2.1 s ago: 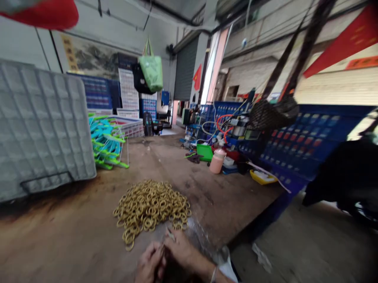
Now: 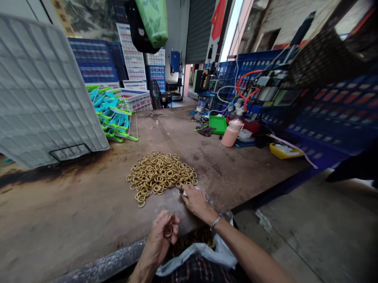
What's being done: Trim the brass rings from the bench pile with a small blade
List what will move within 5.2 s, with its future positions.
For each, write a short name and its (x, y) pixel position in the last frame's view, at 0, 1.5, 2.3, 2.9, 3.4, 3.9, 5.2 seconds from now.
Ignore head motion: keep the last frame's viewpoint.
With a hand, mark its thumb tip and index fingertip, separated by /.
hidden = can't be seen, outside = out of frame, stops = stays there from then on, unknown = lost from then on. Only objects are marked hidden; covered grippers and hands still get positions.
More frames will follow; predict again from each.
small trimming blade: (183, 192) (183, 190) (173, 184) (178, 192) (175, 195) (175, 196) (174, 188)
brass ring: hidden (174, 193) (164, 189) (169, 190) (167, 192) stops
left hand: (171, 212)/(173, 217) (174, 192)/(174, 200) (163, 185)/(164, 195) (165, 190)/(166, 195) (166, 190)/(167, 196) (167, 191)/(167, 198) (165, 190)/(166, 193)
right hand: (183, 195)/(183, 191) (176, 190)/(178, 195) (165, 186)/(167, 190) (175, 193)/(172, 195) (176, 195)/(173, 196) (178, 198)/(175, 197) (167, 187)/(167, 191)

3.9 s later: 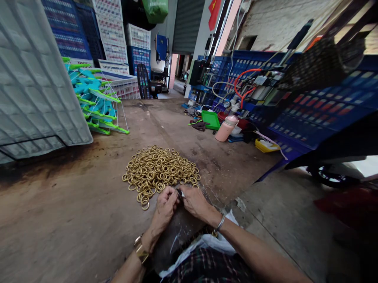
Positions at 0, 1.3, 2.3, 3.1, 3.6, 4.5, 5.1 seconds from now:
small trimming blade: (181, 193) (183, 187) (183, 185) (185, 183) (185, 183) (182, 191) (186, 184)
right hand: (184, 195)/(180, 194) (176, 186)/(175, 190) (177, 185)/(178, 191) (178, 182)/(180, 189) (176, 184)/(179, 191) (182, 192)/(180, 197) (191, 189)/(188, 187)

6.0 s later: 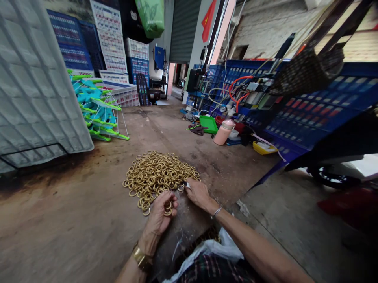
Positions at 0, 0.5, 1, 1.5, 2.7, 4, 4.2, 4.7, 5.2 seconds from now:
brass ring: (181, 188) (178, 195) (178, 196) (177, 196) (168, 201) hidden hidden hidden hidden
left hand: (172, 192)/(171, 194) (174, 192)/(174, 192) (178, 195)/(180, 198) (175, 193)/(175, 197) (170, 190)/(171, 196) (169, 190)/(166, 191) (170, 193)/(168, 189) (173, 192)/(171, 193) (169, 191)/(167, 193)
right hand: (188, 187)/(186, 186) (181, 187)/(181, 193) (178, 188)/(180, 196) (181, 190)/(179, 195) (191, 189)/(189, 188) (185, 193)/(183, 191) (188, 195)/(185, 193) (185, 190)/(185, 194) (188, 193)/(187, 195)

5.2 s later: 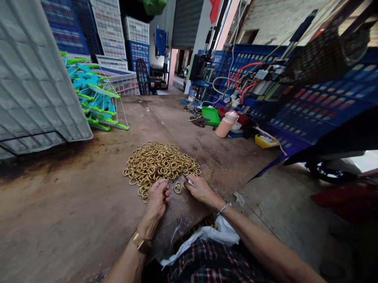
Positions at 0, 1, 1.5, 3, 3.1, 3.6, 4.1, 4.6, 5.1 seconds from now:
small trimming blade: (190, 181) (190, 187) (202, 202) (206, 211) (206, 212) (205, 218) (199, 224) (203, 187) (201, 184)
brass ring: (177, 189) (188, 192) (223, 231) (227, 223) (227, 224) (227, 223) (236, 227) (239, 231) hidden
left hand: (169, 181)/(167, 182) (178, 187)/(177, 186) (196, 216)/(196, 217) (202, 223)/(203, 230) (202, 223)/(203, 230) (205, 223)/(205, 231) (206, 223)/(206, 236) (209, 228)/(210, 242) (202, 217)/(200, 222)
right hand: (187, 183)/(186, 185) (183, 185)/(183, 192) (194, 207)/(198, 216) (200, 214)/(204, 222) (200, 215)/(203, 222) (203, 219)/(201, 224) (203, 224)/(198, 222) (207, 190)/(203, 187) (201, 185)/(199, 182)

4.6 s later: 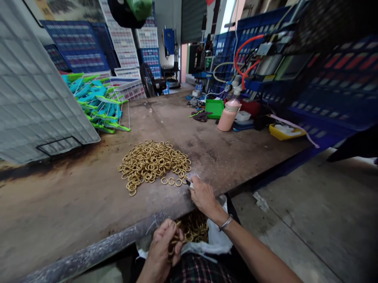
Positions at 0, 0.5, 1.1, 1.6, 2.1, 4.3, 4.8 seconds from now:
small trimming blade: (190, 184) (188, 181) (182, 200) (186, 201) (176, 214) (183, 188) (179, 190)
brass ring: (185, 180) (187, 177) (171, 206) (172, 206) (171, 209) hidden hidden
brass ring: (178, 182) (178, 182) (178, 182) (178, 182) (178, 182) (175, 195) (169, 196)
left hand: (176, 222)/(178, 236) (171, 211)/(172, 217) (172, 205)/(174, 211) (170, 207)/(170, 214) (171, 209)/(173, 213) unknown
right hand: (193, 187)/(190, 184) (188, 182)/(187, 178) (173, 202)/(176, 206) (178, 200)/(177, 207) (178, 216)/(174, 214) (180, 192)/(177, 190) (172, 193)/(172, 196)

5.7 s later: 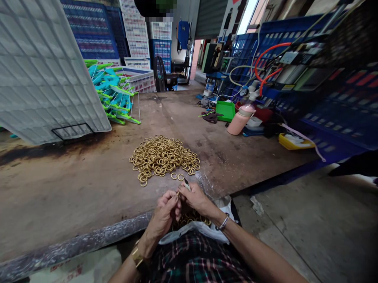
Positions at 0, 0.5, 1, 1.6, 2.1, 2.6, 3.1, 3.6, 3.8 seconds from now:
small trimming blade: (187, 185) (180, 196) (185, 186) (173, 178) (182, 185) (182, 186) (178, 195) stops
brass ring: (178, 194) (176, 194) (183, 203) (163, 204) hidden hidden hidden hidden hidden
brass ring: (174, 176) (174, 176) (174, 176) (173, 184) (173, 192) stops
left hand: (177, 195)/(178, 200) (175, 196)/(175, 200) (180, 202)/(180, 209) (164, 191)/(165, 197) (170, 189)/(171, 193) (173, 192)/(174, 198) (172, 192)/(174, 200) (171, 196)/(171, 202) (173, 198)/(173, 204)
right hand: (179, 186)/(182, 195) (184, 199)/(178, 197) (188, 189)/(184, 187) (178, 178)/(175, 177) (176, 187)/(178, 196) (176, 187)/(178, 195) (181, 199)/(175, 197) stops

